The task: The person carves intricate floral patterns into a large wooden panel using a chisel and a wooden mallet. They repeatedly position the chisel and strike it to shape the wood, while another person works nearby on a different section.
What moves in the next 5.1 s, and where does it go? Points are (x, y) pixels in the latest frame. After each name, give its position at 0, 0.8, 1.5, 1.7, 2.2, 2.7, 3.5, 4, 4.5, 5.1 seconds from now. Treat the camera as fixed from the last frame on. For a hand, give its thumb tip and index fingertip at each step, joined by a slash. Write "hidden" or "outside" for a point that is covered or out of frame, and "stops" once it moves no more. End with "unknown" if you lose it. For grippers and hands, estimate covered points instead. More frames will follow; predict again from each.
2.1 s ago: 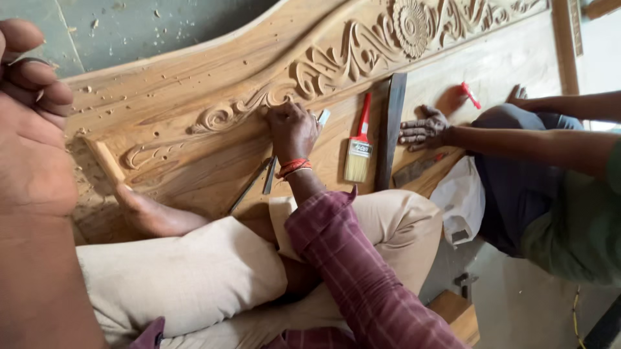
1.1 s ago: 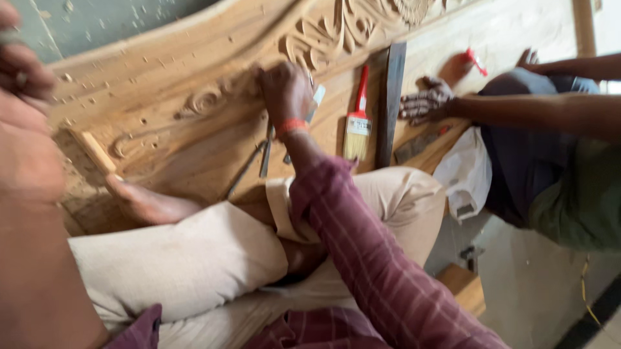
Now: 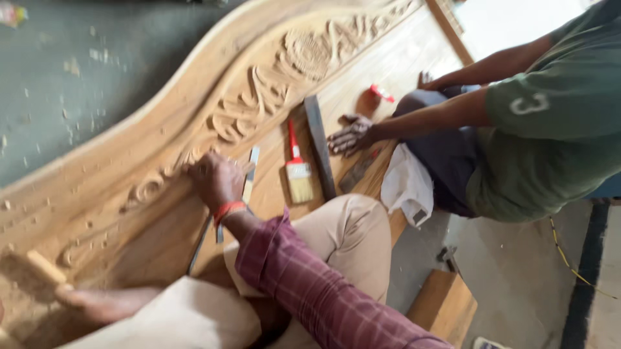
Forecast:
right hand: (186, 162)/(200, 166) (203, 149)/(215, 153) (200, 157)/(213, 159) (196, 152)/(209, 155) (219, 148)/(225, 151) (207, 149)/(217, 150) (201, 152)/(208, 152) (170, 181)/(165, 176) (164, 173)/(167, 175) (166, 168)/(171, 168)

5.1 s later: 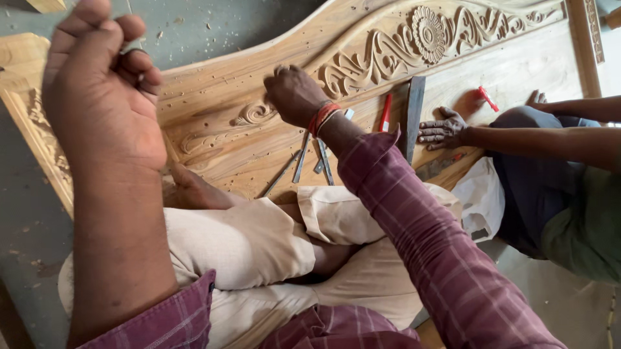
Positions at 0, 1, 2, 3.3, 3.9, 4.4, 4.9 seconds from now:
dark wooden mallet bar: (412, 114) (412, 114) (412, 114) (412, 114) (412, 114) (412, 114) (427, 111)
thin dark metal chisel: (279, 174) (279, 174) (279, 174) (279, 174) (279, 174) (279, 174) (286, 157)
left hand: (107, 24)/(100, 5) (115, 13)/(109, 17) (110, 8)/(110, 31) (101, 35)/(110, 42) (119, 37)/(112, 16) (277, 167)/(267, 163) (274, 171)/(267, 163)
right hand: (266, 100)/(268, 102) (284, 110)/(272, 110) (321, 77)/(314, 83) (305, 89)/(296, 87) (322, 88)/(323, 92) (398, 125)/(398, 117) (389, 138)/(408, 132)

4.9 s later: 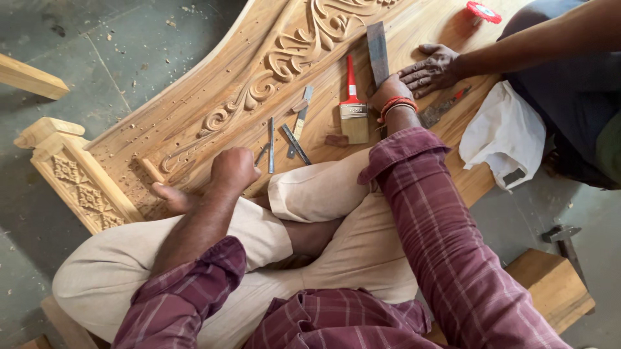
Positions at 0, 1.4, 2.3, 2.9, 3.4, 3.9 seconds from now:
dark wooden mallet bar: (379, 58) (304, 90) (295, 89) (367, 78) (319, 87) (302, 87)
thin dark metal chisel: (260, 155) (245, 87) (251, 95) (253, 121) (249, 95) (247, 100)
left hand: (254, 170)/(247, 165) (247, 97)/(245, 86) (253, 102)/(249, 90) (253, 128)/(251, 123) (248, 93)/(242, 83) (245, 94)/(239, 87)
right hand: (368, 101)/(391, 86) (315, 120)/(321, 87) (308, 124)/(317, 86) (362, 99)/(384, 81) (318, 105)/(333, 70) (306, 114)/(316, 73)

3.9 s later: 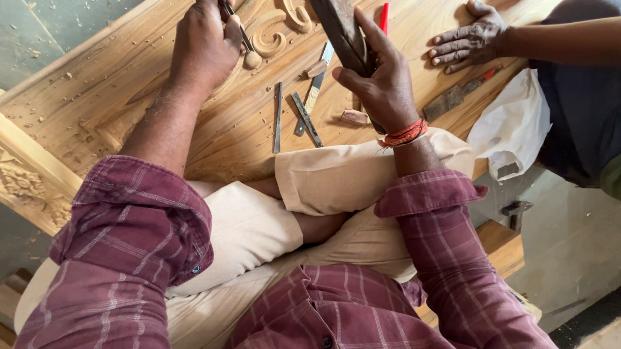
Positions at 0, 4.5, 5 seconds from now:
dark wooden mallet bar: (349, 44) hidden (308, 38)
thin dark metal chisel: (239, 27) (229, 21) (192, 17)
left hand: (235, 17)/(226, 4) (242, 34)/(223, 16) (212, 17)/outside

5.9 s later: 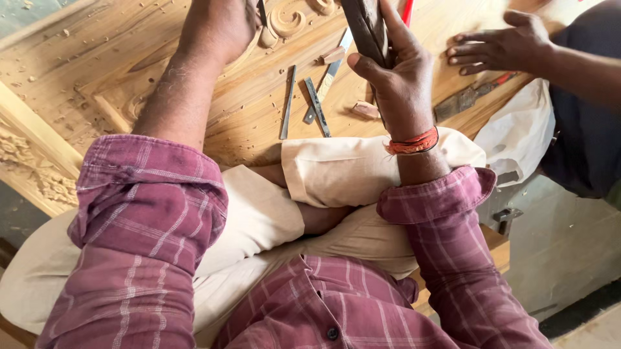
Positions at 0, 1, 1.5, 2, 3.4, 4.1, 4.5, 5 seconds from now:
dark wooden mallet bar: (369, 37) outside outside outside (351, 23) (337, 0) outside (398, 4)
thin dark metal chisel: (262, 14) (262, 14) (261, 15) (264, 16) (271, 18) (279, 23) (272, 13) outside
right hand: (351, 59)/outside outside/(343, 2) outside outside/(380, 5) (353, 62)/outside (356, 73)/(387, 13) (354, 78)/(396, 14) (374, 58)/(419, 7)

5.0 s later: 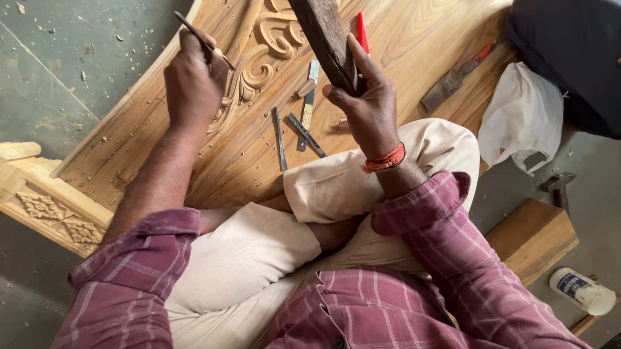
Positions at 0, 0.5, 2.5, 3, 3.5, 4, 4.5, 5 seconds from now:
dark wooden mallet bar: (328, 41) (313, 50) hidden (251, 29) (246, 45) (240, 63) (264, 38) (344, 47)
thin dark metal chisel: (204, 41) (214, 53) (224, 53) (224, 60) (220, 58) (207, 67) (194, 76) (227, 59)
left hand: (215, 53)/(211, 48) (219, 62)/(214, 53) (232, 60)/(224, 51) (228, 61)/(221, 55) (233, 65)/(223, 61) (233, 79)/(224, 84) (210, 65)/(207, 66) (221, 55)/(215, 45)
right hand: (324, 91)/(349, 35) (315, 97)/(333, 42) unknown

